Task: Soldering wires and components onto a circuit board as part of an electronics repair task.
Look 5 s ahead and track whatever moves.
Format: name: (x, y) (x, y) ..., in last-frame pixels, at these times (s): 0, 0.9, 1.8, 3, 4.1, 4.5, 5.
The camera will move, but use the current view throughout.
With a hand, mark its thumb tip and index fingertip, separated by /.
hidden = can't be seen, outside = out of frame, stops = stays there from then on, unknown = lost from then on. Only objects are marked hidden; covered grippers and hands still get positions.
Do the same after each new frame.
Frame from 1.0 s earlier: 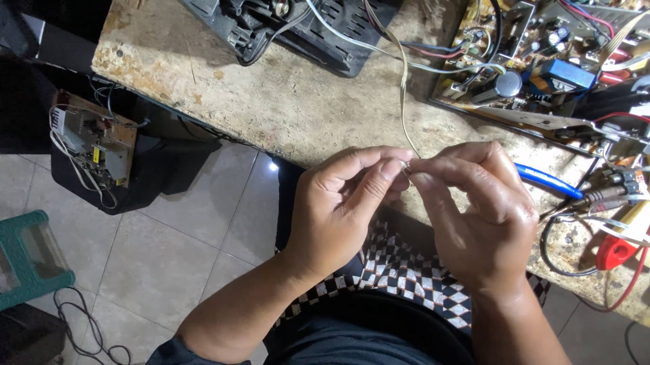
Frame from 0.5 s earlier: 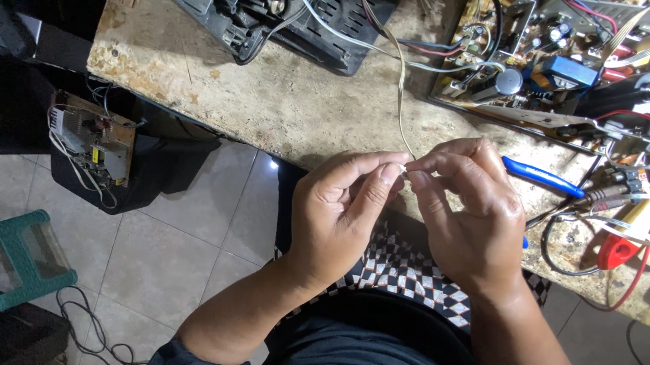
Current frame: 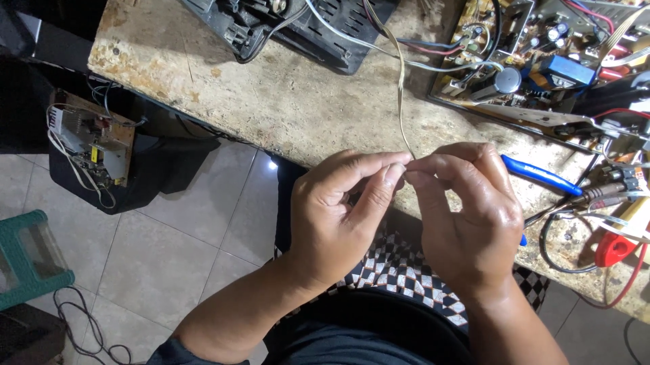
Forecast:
thin beige multi-strand wire: (401, 117) (388, 118) (389, 121) (388, 117) (400, 117) (397, 113) (394, 116)
left hand: (394, 171)/(405, 155) (386, 173)/(402, 161) (393, 181)/(399, 172) (390, 189)/(399, 176) (423, 179)/(426, 150) (423, 181)/(413, 159) (417, 174)/(403, 157)
right hand: (417, 166)/(419, 167) (410, 180)/(417, 164) (420, 176)/(431, 159) (412, 182)/(449, 169) (425, 204)/(426, 186) (421, 197)/(425, 184) (426, 197)/(432, 182)

